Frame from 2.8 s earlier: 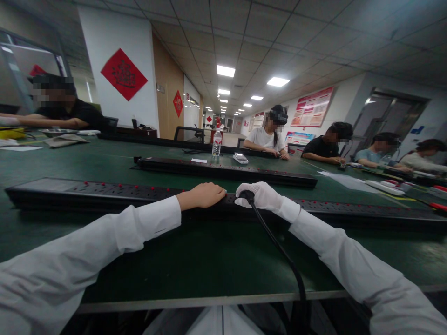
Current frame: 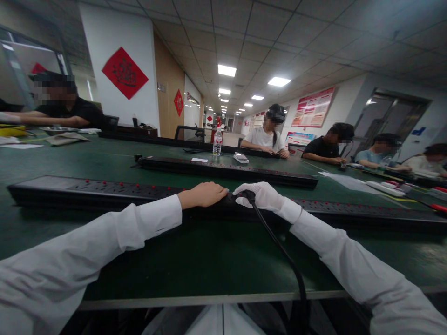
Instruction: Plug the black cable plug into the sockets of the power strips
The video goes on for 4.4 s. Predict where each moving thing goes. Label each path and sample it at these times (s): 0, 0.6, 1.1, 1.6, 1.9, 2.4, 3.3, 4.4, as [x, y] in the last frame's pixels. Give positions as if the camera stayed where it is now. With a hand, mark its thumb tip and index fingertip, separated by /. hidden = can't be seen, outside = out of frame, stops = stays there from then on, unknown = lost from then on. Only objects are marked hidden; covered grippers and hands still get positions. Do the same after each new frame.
black plug with cable: [249, 195] [249, 195] [249, 195] [250, 195] [250, 196] [250, 197] [282, 176] [247, 196]
left hand: [221, 196]/[222, 196] [222, 196]/[222, 195] [223, 197]/[222, 196] [222, 196]/[223, 196] [222, 197]/[222, 196] [225, 194]/[222, 195] [230, 192]/[224, 195] [231, 191]/[224, 196]
right hand: [241, 201]/[237, 193] [240, 201]/[236, 193] [241, 201]/[236, 193] [240, 200]/[237, 193] [241, 201]/[237, 193] [242, 201]/[242, 196] [267, 173]/[265, 172] [237, 195]/[243, 191]

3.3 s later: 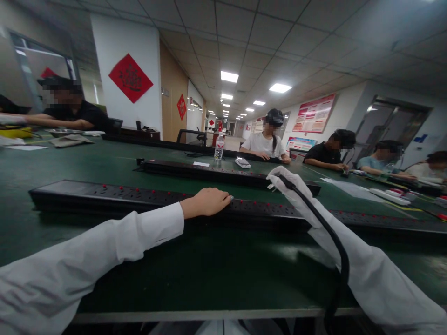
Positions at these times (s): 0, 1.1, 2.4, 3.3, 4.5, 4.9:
black plug with cable: [286, 183] [250, 203] [260, 205] stops
right hand: [271, 180]/[269, 179] [240, 202]/[245, 198] [250, 204]/[252, 203] [252, 206]/[242, 201] stops

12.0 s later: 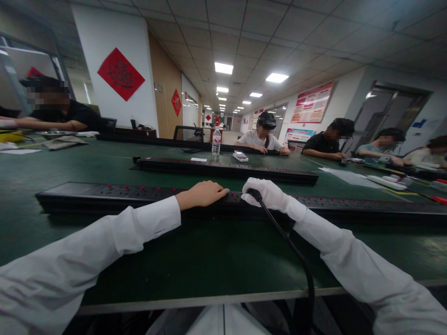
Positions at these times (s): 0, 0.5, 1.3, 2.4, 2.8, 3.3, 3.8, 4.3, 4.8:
black plug with cable: [255, 195] [255, 194] [255, 194] [255, 194] [255, 194] [255, 194] [255, 194] [255, 194] [281, 144]
right hand: [246, 196]/[246, 194] [246, 196]/[246, 194] [246, 197]/[246, 194] [246, 196]/[247, 194] [246, 197]/[246, 194] [246, 196]/[246, 194] [246, 196]/[246, 194] [246, 194]/[248, 194] [264, 138]/[265, 139]

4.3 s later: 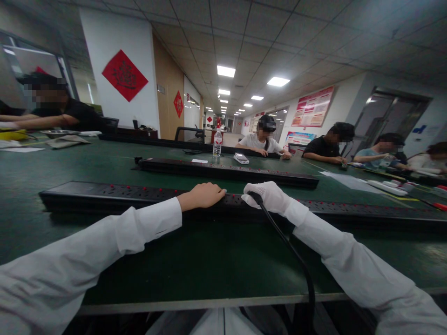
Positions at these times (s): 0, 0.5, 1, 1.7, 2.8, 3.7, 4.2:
black plug with cable: [256, 197] [282, 148] [242, 195] [244, 196] [269, 197] stops
long black power strip with red switches: [247, 208] [249, 206] [250, 209] [251, 210] [265, 210] stops
right hand: [246, 197]/[249, 196] [266, 142]/[266, 142] [231, 196]/[237, 194] [235, 200]/[240, 191] [259, 197]/[264, 196] stops

